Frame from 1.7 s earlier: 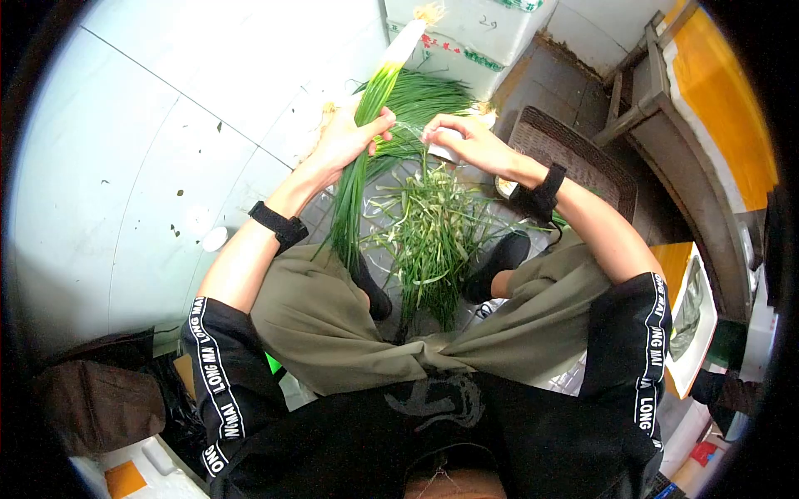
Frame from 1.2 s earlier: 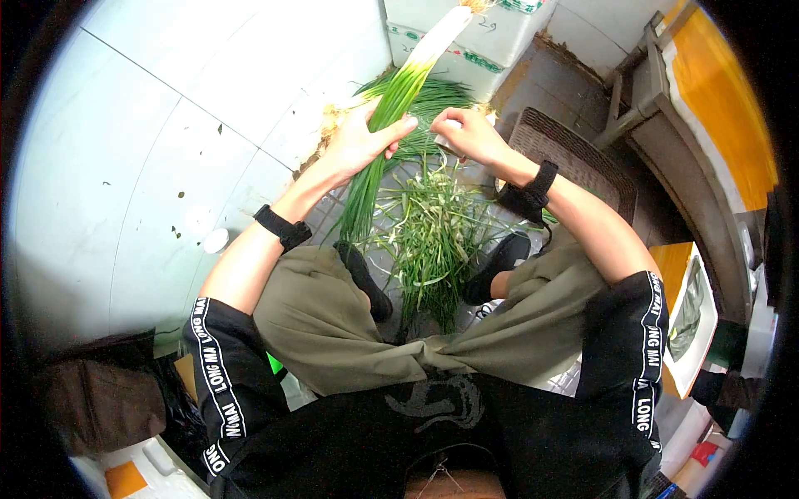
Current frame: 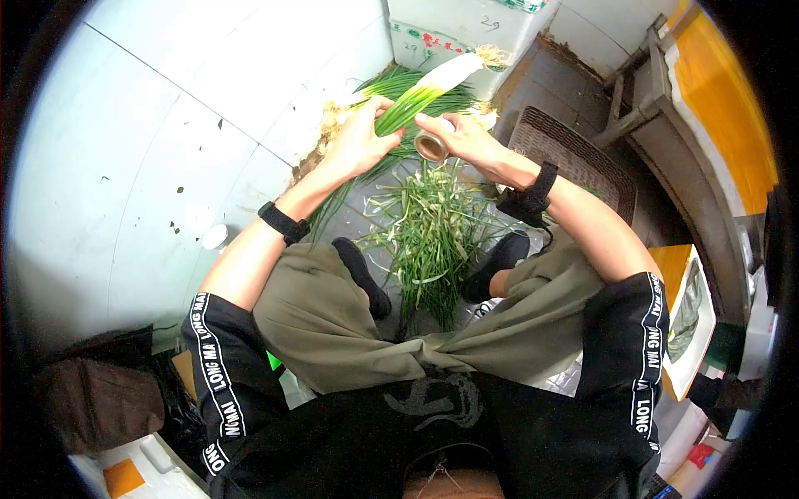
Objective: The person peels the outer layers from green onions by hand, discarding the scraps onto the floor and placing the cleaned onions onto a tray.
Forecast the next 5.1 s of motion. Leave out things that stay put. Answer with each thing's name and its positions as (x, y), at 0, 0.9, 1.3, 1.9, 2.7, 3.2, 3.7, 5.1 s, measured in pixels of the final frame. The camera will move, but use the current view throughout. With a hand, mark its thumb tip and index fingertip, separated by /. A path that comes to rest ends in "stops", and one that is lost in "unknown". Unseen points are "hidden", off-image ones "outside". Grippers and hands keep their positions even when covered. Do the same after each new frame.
bunch of green onions: (395, 117) (398, 132) (400, 134) (421, 114) (412, 109) (404, 111) (404, 99) (410, 110)
roll of clear tape: (433, 141) (417, 125) (413, 108) (401, 83) (425, 86) (431, 125) (425, 118) (430, 125)
left hand: (402, 127)/(394, 106) (408, 145)/(393, 111) (422, 132)/(408, 114) (395, 94)/(403, 137) (429, 129)/(419, 114) (409, 125)/(396, 110) (411, 104)/(390, 100) (417, 124)/(420, 92)
right hand: (419, 119)/(429, 132) (406, 146)/(416, 104) (409, 120)/(414, 106) (450, 120)/(450, 79) (439, 107)/(440, 65) (420, 124)/(417, 97) (415, 118)/(410, 100) (408, 136)/(406, 101)

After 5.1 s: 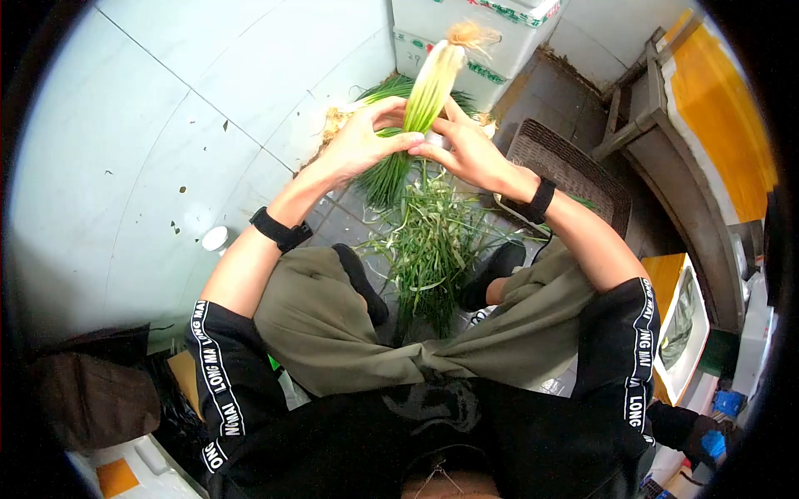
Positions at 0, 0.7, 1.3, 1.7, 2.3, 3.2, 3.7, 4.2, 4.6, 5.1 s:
bunch of green onions: (417, 125) (410, 132) (412, 125) (400, 122) (391, 106) (427, 132) (421, 109) (426, 139) (401, 124) (410, 111)
roll of clear tape: (436, 140) (437, 137) (441, 128) (439, 128) (424, 125) (419, 100) (403, 77) (433, 101) (427, 141) (429, 129)
left hand: (424, 139)/(427, 107) (406, 121)/(407, 90) (417, 137)/(419, 81) (412, 133)/(412, 115) (403, 118)/(405, 115) (420, 123)/(408, 112) (397, 92)/(410, 104) (425, 163)/(425, 138) (404, 135)/(397, 112) (414, 147)/(404, 102)
right hand: (415, 150)/(413, 116) (414, 138)/(427, 136) (414, 119)/(416, 117) (412, 121)/(415, 115) (407, 139)/(411, 126) (446, 97)/(436, 94) (458, 115)/(451, 80) (443, 122)/(431, 101) (410, 140)/(411, 133) (427, 107)/(412, 117)

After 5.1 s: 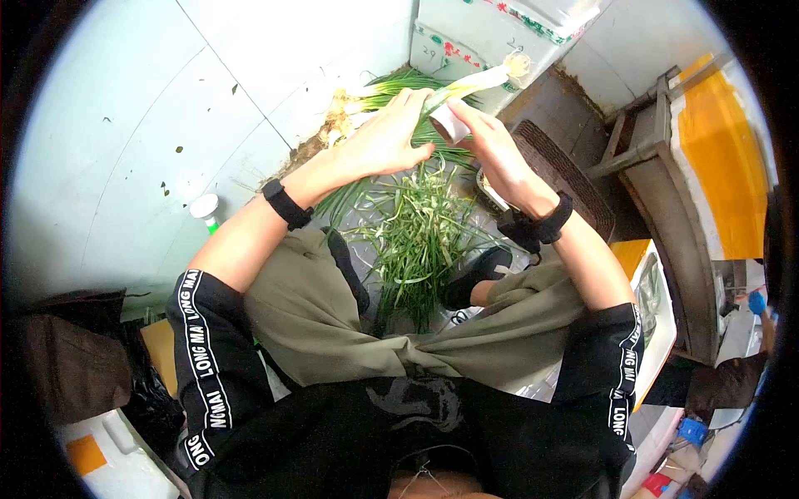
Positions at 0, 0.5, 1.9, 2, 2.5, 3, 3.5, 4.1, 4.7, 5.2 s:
bunch of green onions: (432, 102) (413, 119) (444, 136) (444, 133) (434, 120) (436, 111) (440, 119) (442, 117) (447, 120) (435, 123)
roll of clear tape: (451, 122) (439, 98) (441, 117) (441, 115) (455, 136) (464, 125) (470, 134) (461, 135) stops
left hand: (431, 138)/(428, 93) (446, 120)/(427, 88) (432, 151)/(438, 127) (435, 147)/(442, 124) (432, 141)/(422, 127) (438, 133)/(420, 103) (440, 135)/(441, 104) (442, 130)/(439, 101) (437, 130)/(447, 102) (435, 136)/(432, 107)
right hand: (454, 101)/(435, 109) (482, 95)/(444, 104) (452, 137)/(448, 123) (450, 143)/(445, 120) (436, 131)/(433, 118) (446, 122)/(446, 116) (453, 123)/(449, 109) (451, 124)/(449, 115) (444, 134)/(453, 106) (445, 135)/(446, 110)

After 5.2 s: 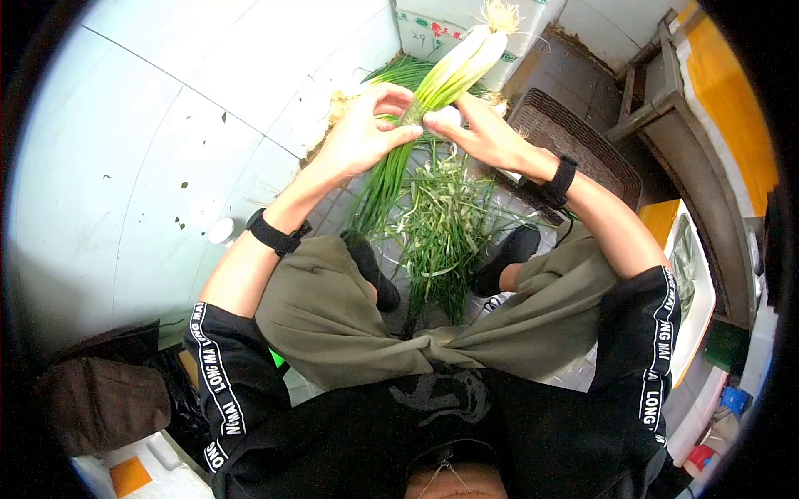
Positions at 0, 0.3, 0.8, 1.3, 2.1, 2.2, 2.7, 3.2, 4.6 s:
roll of clear tape: (446, 120) (445, 120) (435, 126) (441, 126) (438, 141) (436, 138) (436, 134) (431, 134) (431, 129)
left hand: (418, 126)/(410, 96) (420, 122)/(418, 93) (419, 119)/(406, 92) (422, 126)/(420, 106) (435, 136)/(419, 115) (436, 131)/(423, 114) (421, 122)/(406, 98) (420, 119)/(409, 94) (424, 121)/(414, 105)
right hand: (424, 124)/(424, 96) (424, 125)/(424, 85) (418, 131)/(419, 98) (421, 133)/(424, 114) (415, 157)/(415, 133) (411, 154)/(414, 128) (413, 148)/(420, 126) (412, 144)/(421, 125) (408, 140)/(408, 109)

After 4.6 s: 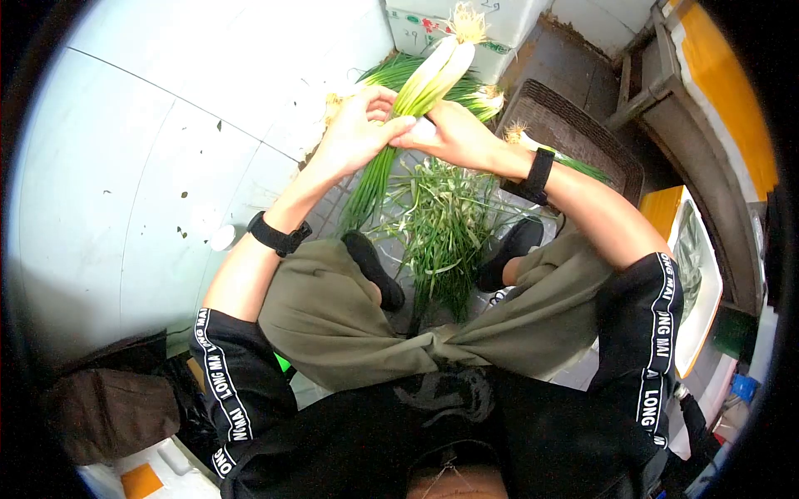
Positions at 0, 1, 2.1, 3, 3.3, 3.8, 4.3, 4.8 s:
bunch of green onions: (402, 112) (398, 113) (419, 141) (410, 131) (423, 134) (419, 128) (427, 124) (561, 121)
roll of clear tape: (422, 128) (424, 123) hidden (477, 135) (470, 139) (456, 139) (449, 135) hidden
left hand: (414, 121)/(404, 105) (416, 115)/(401, 98) (429, 145)/(427, 125) (430, 111)/(428, 106) (444, 111)/(443, 108) (429, 101)/(440, 99) (443, 114)/(426, 89) (378, 110)/(387, 104)
right hand: (398, 141)/(398, 110) (411, 121)/(402, 107) (431, 161)/(439, 157) (452, 132)/(457, 144) (441, 132)/(446, 138) (434, 134)/(437, 133) (423, 134)/(442, 128) (561, 124)/(569, 117)

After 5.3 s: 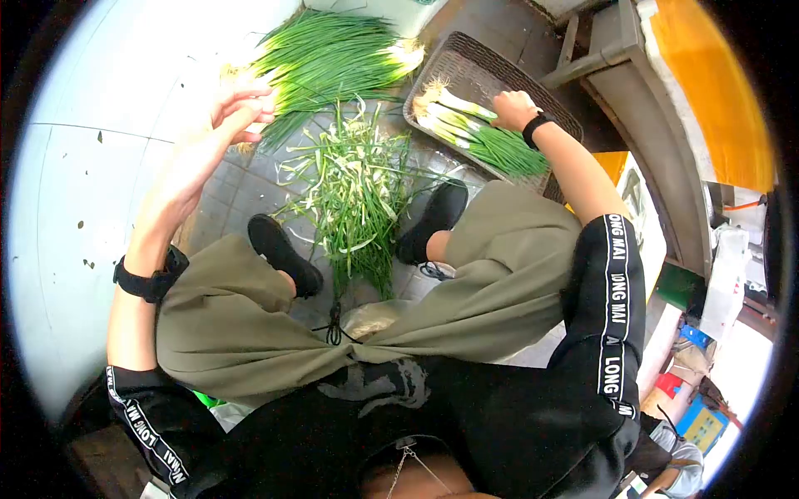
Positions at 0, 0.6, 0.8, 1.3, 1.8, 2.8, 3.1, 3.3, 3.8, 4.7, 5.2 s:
roll of clear tape: hidden hidden hidden hidden hidden hidden hidden hidden hidden (499, 81) (496, 33)
small bunch of green onions: (469, 125) (469, 125) (469, 125) (469, 125) (469, 125) (469, 125) (460, 126) (457, 125) (460, 126) (475, 116) outside
left hand: (256, 98)/(270, 89) (176, 88)/(183, 76) (174, 108)/(186, 94) (155, 159)/(167, 143) (181, 146)/(192, 132) (178, 161)/(191, 146) (180, 157)/(192, 142) (178, 148)/(192, 137) (177, 138)/(191, 127) (338, 131)/(342, 113) (461, 13)/outside
right hand: (496, 118)/(507, 110) (424, 159)/(431, 151) (390, 185)/(395, 180) (445, 100)/(452, 97) (440, 97)/(444, 97) (431, 97)/(440, 91) (429, 96)/(437, 93) (428, 96)/(436, 93) (433, 94)/(433, 98) (479, 74)/(476, 79) outside

